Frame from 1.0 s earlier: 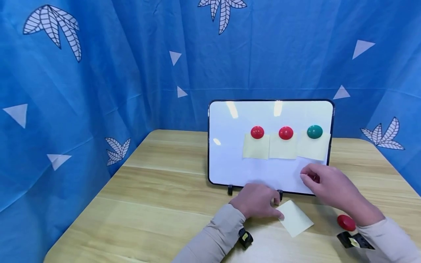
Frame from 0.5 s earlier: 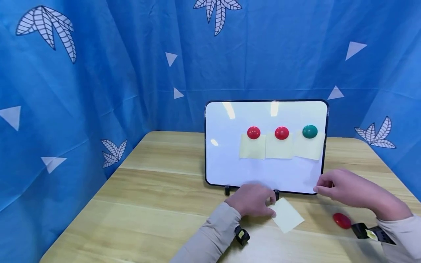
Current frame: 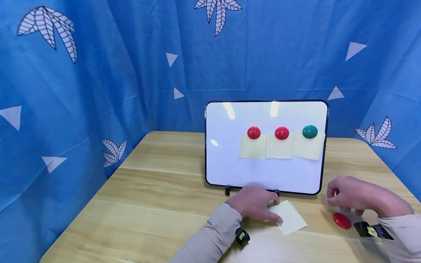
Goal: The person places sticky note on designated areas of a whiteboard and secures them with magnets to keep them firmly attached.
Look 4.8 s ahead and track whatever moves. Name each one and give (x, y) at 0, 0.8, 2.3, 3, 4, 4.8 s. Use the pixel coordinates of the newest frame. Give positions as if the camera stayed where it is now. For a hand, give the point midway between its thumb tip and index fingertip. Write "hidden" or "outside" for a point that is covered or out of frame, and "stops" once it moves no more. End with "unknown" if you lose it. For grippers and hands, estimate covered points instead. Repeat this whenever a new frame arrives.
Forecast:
pale yellow sticky note: (289, 218) (291, 217) (283, 216) (276, 215) (273, 214) (274, 213)
round red magnet: (342, 221) (342, 222) (330, 217) (324, 214) (322, 215) (310, 210)
left hand: (278, 216) (281, 214) (272, 214) (257, 215) (258, 209) (259, 207)
right hand: (325, 204) (329, 213) (323, 215) (316, 212) (314, 212) (303, 209)

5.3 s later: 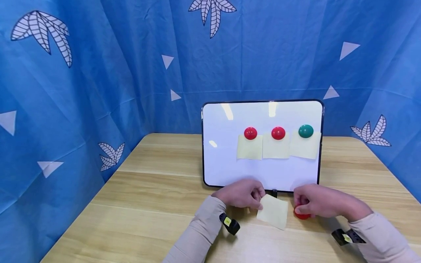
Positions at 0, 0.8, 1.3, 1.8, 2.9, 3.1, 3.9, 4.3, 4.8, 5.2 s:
pale yellow sticky note: (272, 211) (275, 195) (275, 193) (266, 186) (236, 161) (234, 159) (227, 153) (224, 151) stops
round red magnet: (303, 212) (302, 212) (302, 211) (301, 211) (301, 211) (301, 210) (301, 210) (301, 210) (301, 210) (294, 200)
left hand: (259, 205) (260, 197) (263, 192) (255, 186) (227, 159) (224, 157) (215, 151) (212, 150) stops
right hand: (295, 211) (294, 211) (294, 210) (292, 210) (292, 210) (292, 210) (291, 209) (291, 209) (291, 209) (285, 201)

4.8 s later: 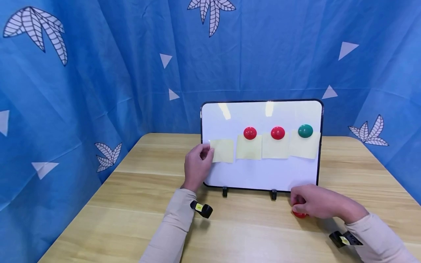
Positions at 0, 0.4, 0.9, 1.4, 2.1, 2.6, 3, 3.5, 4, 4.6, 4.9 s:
round red magnet: (301, 210) (294, 200) (287, 184) (272, 173) (255, 164) (249, 158) (242, 152) (232, 145) (229, 141) (225, 138) (223, 137)
right hand: (291, 210) (285, 201) (280, 185) (267, 175) (250, 165) (244, 160) (238, 154) (228, 146) (226, 142) (221, 141) (219, 140)

